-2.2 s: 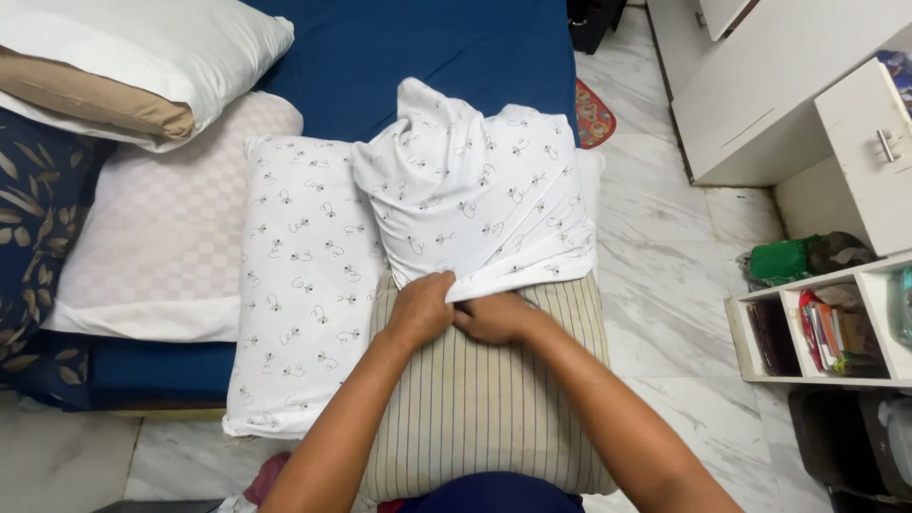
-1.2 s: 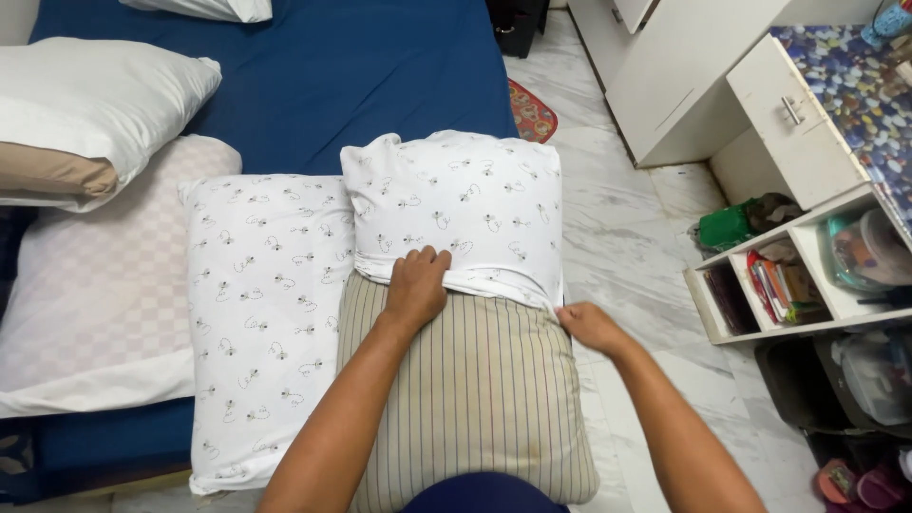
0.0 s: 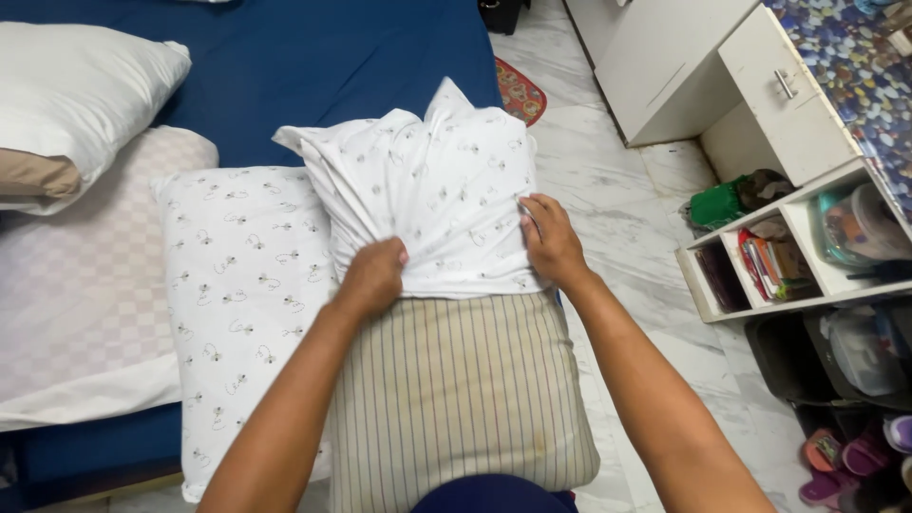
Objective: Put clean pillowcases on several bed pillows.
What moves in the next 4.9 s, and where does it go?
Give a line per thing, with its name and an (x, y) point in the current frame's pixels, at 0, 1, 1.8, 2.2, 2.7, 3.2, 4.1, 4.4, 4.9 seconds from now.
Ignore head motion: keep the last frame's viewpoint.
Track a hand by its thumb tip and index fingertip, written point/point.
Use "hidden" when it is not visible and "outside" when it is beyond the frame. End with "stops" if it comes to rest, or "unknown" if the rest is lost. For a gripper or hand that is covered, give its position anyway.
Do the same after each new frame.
white printed pillowcase: (430, 202) (434, 192) (427, 190) (439, 196) (437, 206) (437, 205) (422, 192) (424, 192) (409, 218)
beige and blue striped pillow: (450, 363) (456, 343) (448, 340) (451, 337) (452, 345) (449, 349) (443, 331) (448, 352) (439, 371)
left hand: (399, 249)/(399, 256) (413, 222)/(406, 211) (481, 219)/(474, 227) (353, 190)/(338, 177) (354, 224)/(351, 224) (351, 234)/(356, 228) (354, 286)/(345, 273) (362, 266)/(366, 256) (372, 334)/(367, 316)
right hand: (526, 220)/(525, 198) (540, 228)/(541, 226) (527, 219)/(526, 230) (534, 270)/(541, 288) (527, 214)/(529, 226) (527, 253)/(528, 260) (512, 248)/(511, 246) (389, 326)/(384, 290) (413, 318)/(410, 299)

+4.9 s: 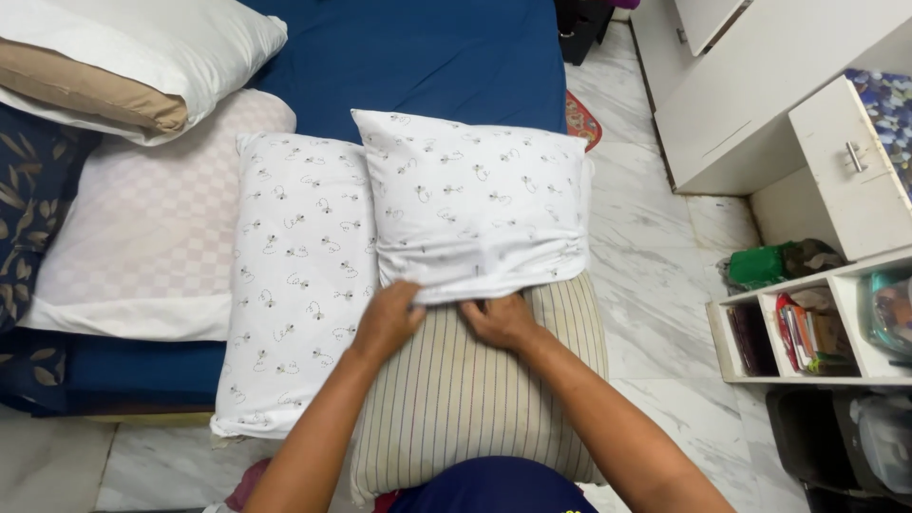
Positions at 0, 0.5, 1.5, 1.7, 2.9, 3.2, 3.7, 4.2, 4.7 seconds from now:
white printed pillowcase: (479, 208) (472, 202) (475, 209) (485, 220) (341, 107) (332, 144) (361, 167) (395, 171) (391, 187)
beige and blue striped pillow: (477, 359) (481, 353) (493, 362) (506, 380) (498, 194) (486, 245) (491, 259) (528, 264) (517, 309)
left hand: (420, 310)/(419, 292) (369, 290)/(373, 266) (465, 283)/(482, 267) (557, 306)/(564, 286) (400, 181)/(367, 173) (362, 252)/(342, 231) (398, 290)/(403, 295) (472, 290)/(458, 284) (537, 223)/(522, 226)
right hand: (464, 303)/(463, 285) (373, 377)/(359, 352) (580, 313)/(593, 302) (587, 340)/(574, 337) (424, 212)/(425, 193) (415, 287)/(408, 273) (393, 290)/(396, 246) (466, 253)/(459, 214) (519, 269)/(532, 221)

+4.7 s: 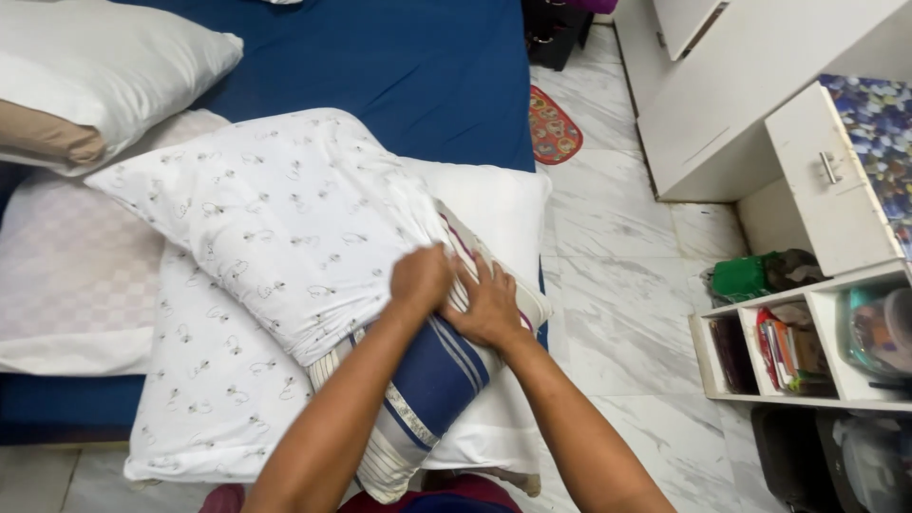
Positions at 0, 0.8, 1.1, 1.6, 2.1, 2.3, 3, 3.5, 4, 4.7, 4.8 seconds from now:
white printed pillowcase: (292, 225) (318, 217) (445, 137) (402, 120) (382, 153) (374, 143) (318, 151) (277, 228) (248, 225) (386, 143) (413, 156)
beige and blue striped pillow: (435, 349) (435, 347) (483, 295) (422, 309) (409, 345) (402, 338) (348, 325) (347, 368) (308, 370) (383, 295) (401, 299)
left hand: (455, 258)/(442, 260) (473, 239)/(462, 231) (441, 250)/(431, 234) (400, 160)/(408, 146) (392, 235)/(366, 199) (380, 211)/(362, 187) (268, 223)/(262, 193) (243, 345)/(253, 323) (184, 370)/(198, 345) (265, 288)/(263, 270) (305, 295)/(304, 277)
right hand: (437, 306)/(455, 254) (517, 271)/(515, 271) (512, 258)/(536, 280) (375, 258)/(404, 230) (367, 314)/(394, 246) (373, 325)/(411, 235) (270, 382)/(283, 277) (259, 390)/(293, 299) (383, 357)/(427, 334) (443, 264)/(486, 259) (435, 272)/(477, 258)

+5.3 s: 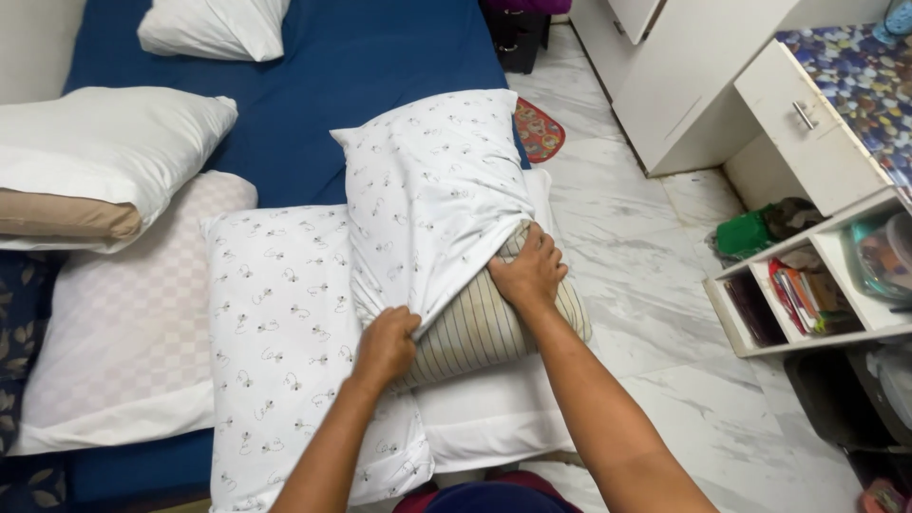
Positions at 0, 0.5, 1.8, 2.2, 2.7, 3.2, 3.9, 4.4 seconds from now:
white printed pillowcase: (430, 197) (456, 206) (464, 203) (472, 212) (439, 211) (450, 224) (437, 219) (437, 232)
beige and blue striped pillow: (482, 311) (505, 322) (462, 316) (456, 323) (414, 324) (447, 333) (509, 299) (479, 330)
left hand: (400, 337)/(418, 339) (443, 317)/(449, 304) (539, 321)/(544, 275) (527, 299)/(528, 284) (476, 310)/(482, 283) (348, 300)/(344, 301) (360, 358)/(358, 332) (344, 312)/(352, 315)
right hand: (484, 254)/(536, 224) (557, 244)/(575, 234) (570, 290)/(567, 284) (592, 326)/(585, 325) (450, 382)/(444, 368) (407, 372)/(371, 351) (405, 318)/(403, 295) (550, 231)/(555, 233)

